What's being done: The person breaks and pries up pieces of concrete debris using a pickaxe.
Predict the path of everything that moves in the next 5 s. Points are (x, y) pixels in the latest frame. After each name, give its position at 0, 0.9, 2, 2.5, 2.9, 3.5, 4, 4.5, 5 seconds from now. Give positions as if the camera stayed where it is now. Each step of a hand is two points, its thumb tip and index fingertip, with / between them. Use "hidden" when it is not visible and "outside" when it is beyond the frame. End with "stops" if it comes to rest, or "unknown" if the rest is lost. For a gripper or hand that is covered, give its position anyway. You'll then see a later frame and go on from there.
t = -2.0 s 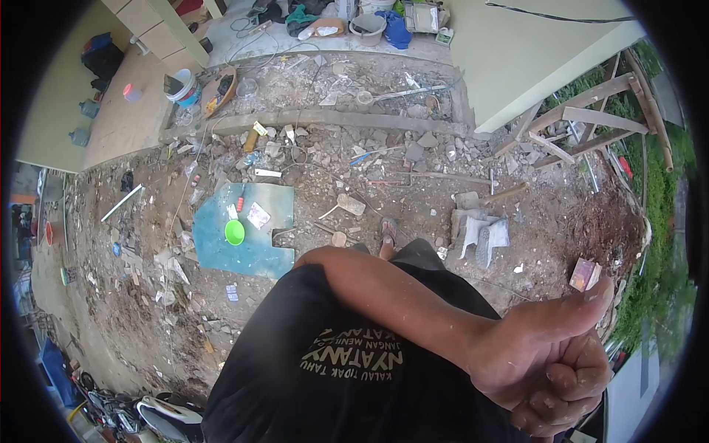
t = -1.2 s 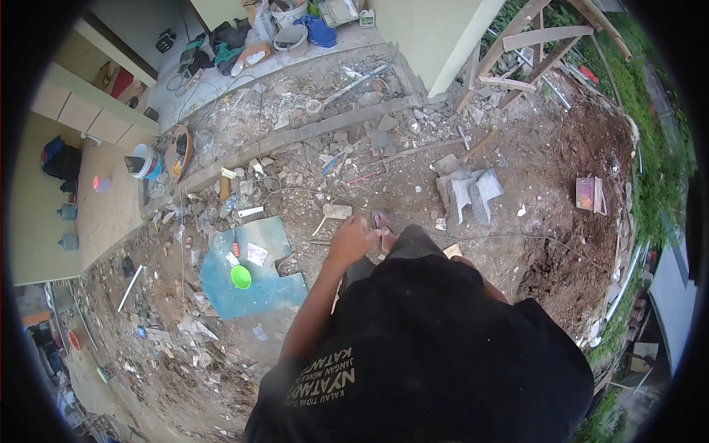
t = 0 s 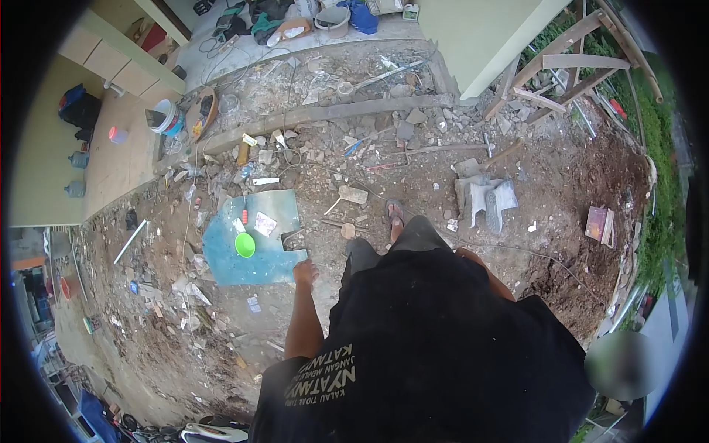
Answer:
wooden-handled hoe (pickaxe): hidden hidden hidden hidden hidden (456, 183) (420, 108) (365, 92) (360, 102)
left hand: (307, 258)/(309, 260) (322, 263)/(325, 265) (315, 265)/(316, 266) (318, 260)/(318, 261) (315, 264)/(316, 266) (327, 225)/(329, 228) (363, 144)/(365, 149) (365, 100)/(374, 103) (368, 106)/(371, 108)

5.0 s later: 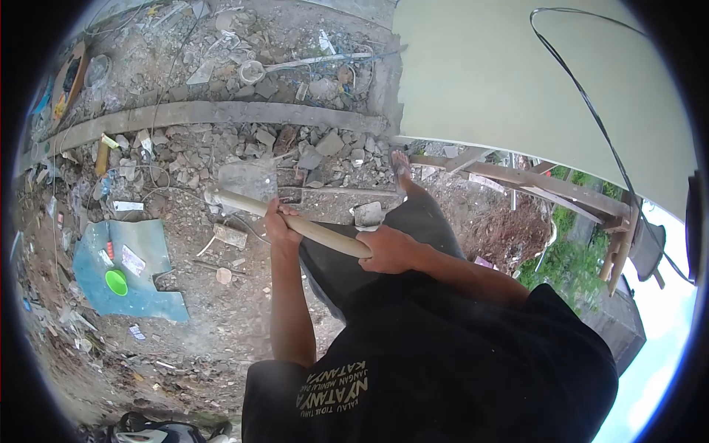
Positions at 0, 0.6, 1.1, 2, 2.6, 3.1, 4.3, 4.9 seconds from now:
wooden-handled hoe (pickaxe): (264, 209) (303, 98) (335, 101) (352, 107) (359, 113) (350, 87) (359, 115) (369, 117)
left hand: (273, 196)/(278, 204) (347, 97)/(344, 103) (384, 111)/(385, 114) (393, 120)/(394, 123) (402, 130)/(404, 133) (394, 110)/(394, 114) (403, 135)/(404, 138) (408, 136)/(408, 140)
right hand: (365, 261)/(366, 248) (400, 148)/(401, 142) (413, 139)/(415, 137) (418, 153)/(422, 153) (425, 160)/(428, 159) (413, 146)/(417, 147) (421, 165)/(423, 164) (424, 169)/(428, 169)

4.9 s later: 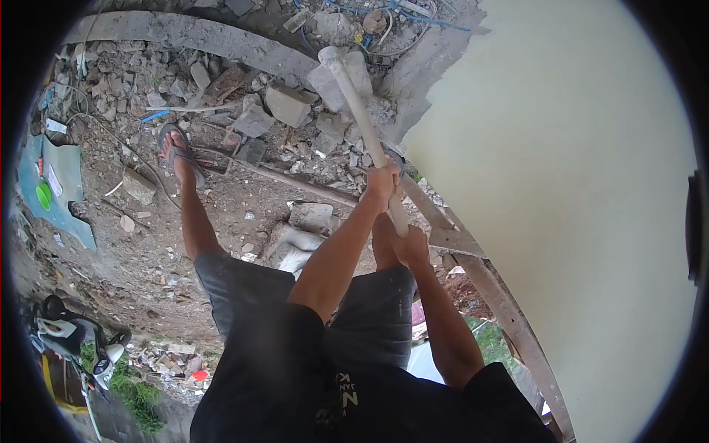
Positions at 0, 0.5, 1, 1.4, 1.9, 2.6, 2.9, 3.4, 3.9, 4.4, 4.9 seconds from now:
wooden-handled hoe (pickaxe): (354, 103) (348, 78) (348, 53) (376, 62) (396, 86) (448, 85) (410, 116) (401, 112) (408, 119) (397, 138) (299, 112)
left hand: (398, 167)/(394, 174) (398, 153)/(394, 161) (399, 129)/(393, 138) (414, 147)/(410, 155) (417, 168)/(412, 177) (445, 151)/(436, 150) (408, 190)/(398, 190) (407, 178)/(399, 184) (410, 187)/(399, 182) (390, 204)/(386, 212) (348, 214)/(344, 226)
right hand: (392, 231)/(400, 231) (388, 213)/(394, 210) (389, 196)/(395, 190) (389, 210)/(395, 214) (393, 239)/(400, 224) (397, 207)/(397, 212) (376, 248)/(376, 251) (372, 245)/(372, 246) (374, 246)/(375, 251) (352, 263)/(353, 269) (340, 286)/(346, 277)

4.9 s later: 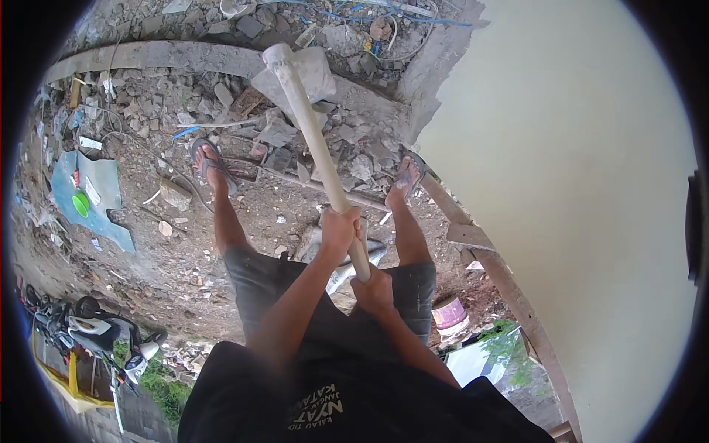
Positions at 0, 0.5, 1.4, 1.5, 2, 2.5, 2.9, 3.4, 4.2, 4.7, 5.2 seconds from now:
wooden-handled hoe (pickaxe): (309, 122) (297, 152) (309, 95) (345, 156) (308, 109) (324, 89) (332, 86) (330, 81) (312, 100) (336, 109) (333, 99)
beige concrete block chunk: (314, 125) (321, 135) (316, 128) (330, 151) hidden hidden hidden hidden hidden hidden hidden
left hand: (358, 210)/(354, 221) (334, 214)/(331, 219) (347, 143)/(341, 150) (367, 205)/(362, 210) (351, 190)/(349, 198) (375, 131)/(374, 137) (385, 132)/(384, 139) (379, 126)/(378, 135) (379, 151)/(378, 157) (389, 165)/(389, 171) (384, 154)/(382, 160)
right hand: (355, 278)/(361, 270) (335, 286)/(342, 280) (351, 218)/(356, 213) (355, 271)/(362, 269) (351, 265)/(356, 255) (391, 202)/(397, 196) (394, 196)/(399, 194) (386, 189)/(395, 191) (401, 217)/(406, 209) (400, 227)/(405, 214) (396, 216)/(399, 202)

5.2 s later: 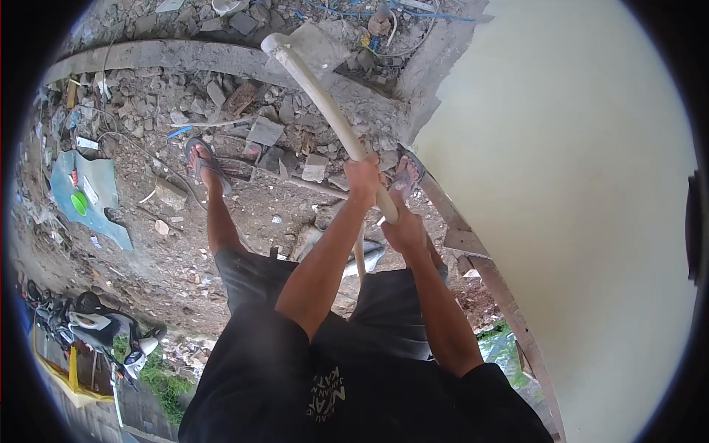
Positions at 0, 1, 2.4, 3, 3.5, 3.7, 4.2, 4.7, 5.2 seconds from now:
wooden-handled hoe (pickaxe): (322, 97) (353, 108) (323, 66) (363, 76) (386, 91) (392, 118) (391, 112) (408, 119) (411, 113)
left hand: (376, 157)/(374, 163) (388, 163)/(385, 168) (376, 120)/(373, 126) (398, 139)/(395, 147) (407, 141)/(403, 150) (407, 185)/(400, 193) (415, 171)/(404, 180) (409, 180)/(400, 178) (407, 167)/(399, 169)
right hand: (388, 221)/(393, 206) (390, 226)/(395, 217) (383, 193)/(389, 186) (389, 208)/(395, 197) (385, 203)/(388, 202) (377, 247)/(378, 247) (380, 238)/(380, 241) (372, 233)/(371, 240) (373, 214)/(374, 222)

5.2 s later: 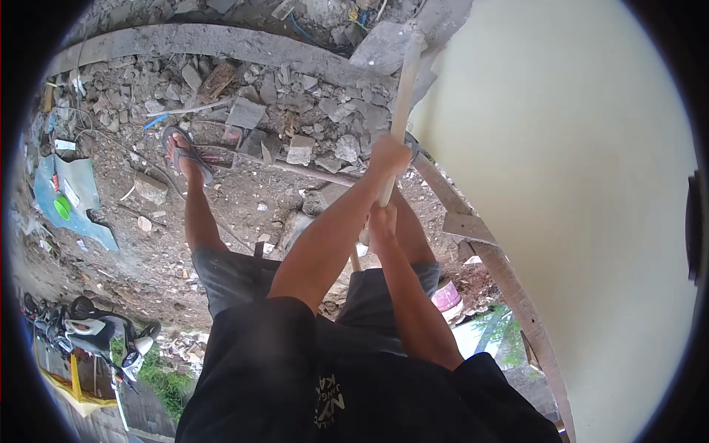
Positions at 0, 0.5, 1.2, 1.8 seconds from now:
wooden-handled hoe (pickaxe): (407, 86) (441, 78) (394, 91) (397, 97)
left hand: (403, 146)/(393, 148) (437, 133)/(426, 133) (402, 170)/(395, 171) (400, 181)/(396, 184)
right hand: (366, 199)/(367, 208) (388, 189)/(388, 195) (370, 231)/(372, 238) (365, 240)/(364, 242)

